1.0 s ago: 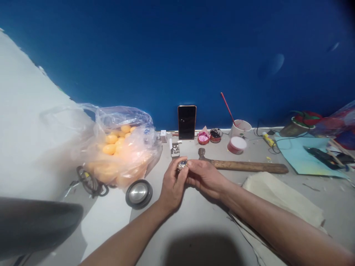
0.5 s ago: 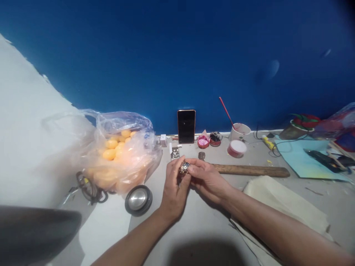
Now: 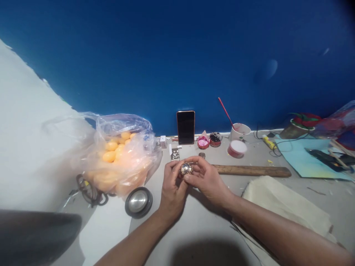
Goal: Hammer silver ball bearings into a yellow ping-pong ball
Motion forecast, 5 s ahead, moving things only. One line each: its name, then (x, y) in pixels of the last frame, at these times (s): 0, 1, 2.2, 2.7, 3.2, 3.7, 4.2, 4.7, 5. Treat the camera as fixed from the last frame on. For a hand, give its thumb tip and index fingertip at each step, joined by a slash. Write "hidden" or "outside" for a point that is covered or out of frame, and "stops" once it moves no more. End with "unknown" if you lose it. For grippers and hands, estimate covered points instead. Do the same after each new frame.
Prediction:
left hand: (187, 174)/(186, 162) (188, 175)/(186, 163) (186, 173)/(188, 166) (184, 171)/(192, 168) (182, 168)/(190, 168) (183, 168)/(192, 170) (182, 169)/(192, 168) (180, 167)/(189, 177) (176, 165)/(188, 179)
right hand: (183, 179)/(185, 165) (189, 164)/(183, 162) (188, 173)/(183, 161) (189, 173)/(182, 164) (190, 169)/(182, 164) (190, 162)/(181, 167) (189, 163)/(180, 166) (188, 163)/(181, 165) (186, 176)/(178, 165)

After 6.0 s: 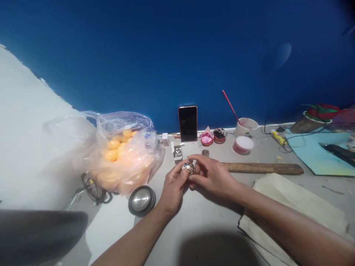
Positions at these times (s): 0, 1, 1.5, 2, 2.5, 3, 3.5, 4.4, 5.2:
yellow ball with silver studs: (189, 168) (189, 172) (189, 168) (190, 166) (191, 167) (198, 174) (205, 181) (186, 169) (188, 169)
claw hammer with wooden handle: (251, 168) (251, 168) (251, 168) (251, 168) (251, 168) (251, 168) (255, 167) (264, 174) (261, 171)
left hand: (189, 168)/(194, 163) (186, 167)/(192, 161) (184, 165)/(190, 165) (187, 166)/(187, 166) (195, 173)/(190, 160) (194, 180)/(194, 170) (205, 188)/(209, 177) (184, 164)/(188, 165) (193, 173)/(189, 163)
right hand: (193, 177)/(186, 162) (192, 177)/(180, 164) (190, 172)/(181, 159) (192, 161)/(184, 161) (193, 160)/(188, 158) (204, 158)/(201, 161) (207, 160)/(200, 162) (207, 153)/(211, 154) (206, 157)/(213, 159)

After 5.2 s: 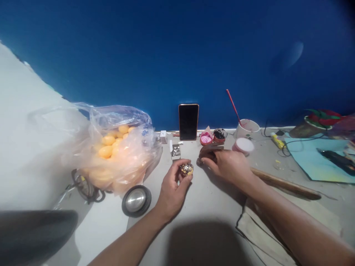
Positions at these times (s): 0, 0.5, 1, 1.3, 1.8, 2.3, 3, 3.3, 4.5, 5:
claw hammer with wooden handle: (260, 175) (254, 175) (254, 177) (255, 178) (256, 179) (255, 178) stops
left hand: (191, 174)/(187, 163) (189, 179)/(185, 172) (187, 178)/(188, 168) (187, 179)/(188, 168) (188, 179)/(187, 166) (189, 179)/(187, 171) (190, 179)/(186, 170) (189, 178)/(188, 169) (189, 178)/(188, 170) (190, 178)/(184, 171)
right hand: (205, 157)/(212, 160) (200, 163)/(208, 163) (199, 165)/(204, 163) (199, 165)/(204, 163) (199, 165)/(205, 162) (199, 165)/(207, 163) (198, 167)/(203, 163) (198, 165)/(204, 163) (197, 167)/(202, 162) (197, 168)/(201, 163)

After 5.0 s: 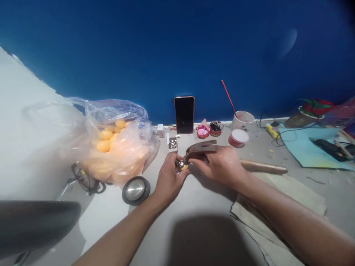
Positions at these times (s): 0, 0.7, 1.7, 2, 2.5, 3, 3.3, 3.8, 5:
left hand: (186, 169)/(181, 163) (186, 170)/(189, 159) (187, 169)/(182, 163) (187, 170)/(187, 159) (186, 170)/(183, 163) (187, 170)/(181, 163) (187, 171)/(188, 166) (187, 170)/(185, 163) (188, 168)/(186, 167)

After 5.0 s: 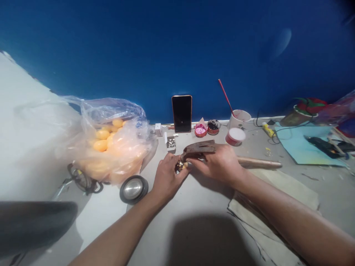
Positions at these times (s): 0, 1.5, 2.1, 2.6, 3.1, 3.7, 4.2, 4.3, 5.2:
left hand: (186, 166)/(184, 165) (181, 168)/(183, 161) (182, 168)/(184, 164) (180, 168)/(181, 161) (183, 167)/(185, 163) (182, 168)/(181, 157) (184, 168)/(184, 163) stops

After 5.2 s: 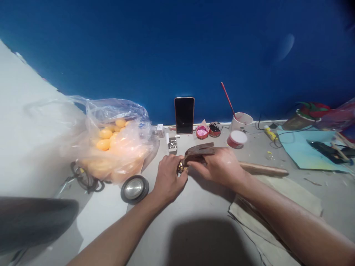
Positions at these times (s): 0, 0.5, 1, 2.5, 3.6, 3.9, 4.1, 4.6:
right hand: (192, 160)/(195, 155) (192, 158)/(199, 156) (193, 158)/(199, 155) (193, 158)/(200, 155) (193, 160)/(201, 158) (194, 157)/(203, 154) (193, 159)/(203, 158) (194, 158)/(202, 157)

